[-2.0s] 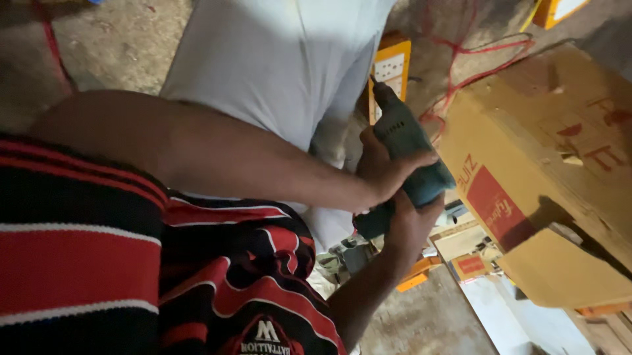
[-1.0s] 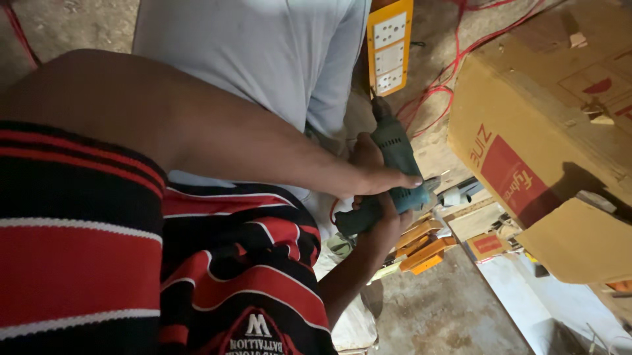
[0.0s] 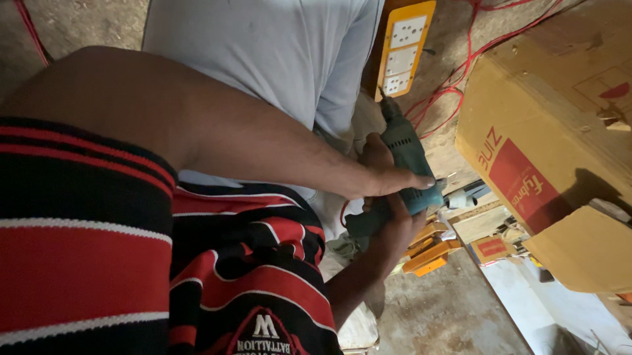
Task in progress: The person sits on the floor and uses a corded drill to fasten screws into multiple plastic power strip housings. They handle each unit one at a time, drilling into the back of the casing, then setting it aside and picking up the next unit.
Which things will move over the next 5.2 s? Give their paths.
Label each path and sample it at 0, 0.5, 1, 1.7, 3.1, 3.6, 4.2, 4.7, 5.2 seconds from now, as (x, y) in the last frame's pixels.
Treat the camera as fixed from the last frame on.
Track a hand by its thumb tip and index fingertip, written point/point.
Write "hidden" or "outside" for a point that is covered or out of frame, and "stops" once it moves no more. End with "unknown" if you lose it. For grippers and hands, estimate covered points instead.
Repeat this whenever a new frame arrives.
teal corded drill: (408, 166) (435, 134) (379, 218) (363, 193) (364, 201) (353, 204) (365, 211) (379, 215) (384, 211)
orange power strip with white sockets: (403, 51) (403, 51) (403, 51) (526, 94) hidden hidden hidden hidden hidden
orange power strip with yellow wire: outside outside outside outside outside outside (431, 0) (402, 30) (402, 30)
left hand: (429, 185)/(380, 146) (461, 168)/(406, 118) (407, 165)/(430, 149) (490, 119)/(585, 106) outside outside (423, 75)/(489, 42) (384, 205)/(390, 184) (399, 177)/(377, 168)
right hand: (392, 187)/(408, 180) (419, 172)/(441, 174) (364, 237)/(364, 224) (354, 207)/(356, 186) (346, 220)/(345, 195) (338, 222)/(337, 199) (348, 227)/(352, 201) (358, 233)/(369, 213) (371, 233)/(382, 214)

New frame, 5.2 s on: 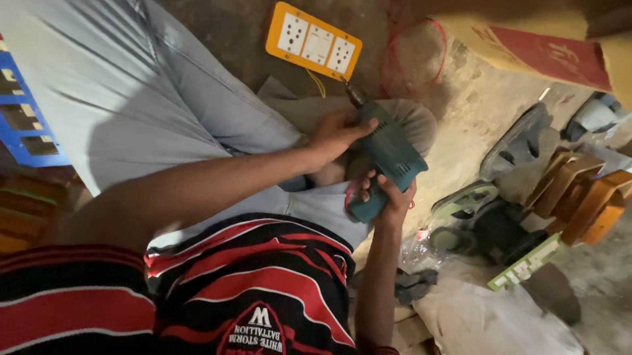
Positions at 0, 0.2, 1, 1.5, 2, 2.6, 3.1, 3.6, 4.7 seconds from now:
teal corded drill: (390, 153) (390, 146) (386, 144) (381, 142) (375, 139) (376, 129) (373, 123) (373, 114) (329, 82)
left hand: (375, 120)/(365, 130) (374, 119)/(363, 132) (365, 114)/(361, 125) (357, 112)/(360, 124) (354, 112)/(352, 130) (346, 105)/(346, 124) (345, 103)/(347, 118) (339, 100)/(350, 111) (376, 115)/(380, 95)
right hand: (383, 175)/(389, 156) (381, 174)/(388, 154) (378, 170)/(385, 150) (371, 167)/(380, 152) (360, 164)/(369, 151) (360, 155)/(378, 136) (360, 150)/(374, 131) (364, 143)/(377, 119) (373, 122)/(369, 104)

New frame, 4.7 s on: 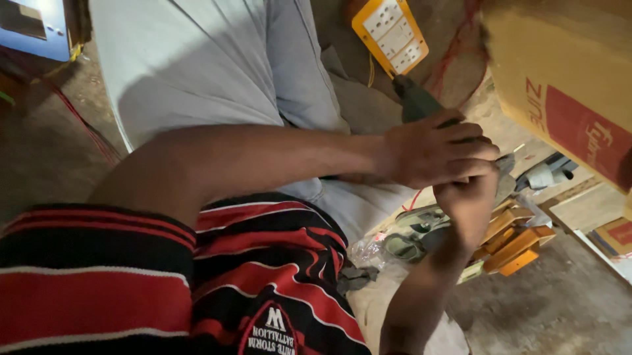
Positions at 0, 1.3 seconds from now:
left hand: (464, 175)/(486, 166) (469, 170)/(497, 157)

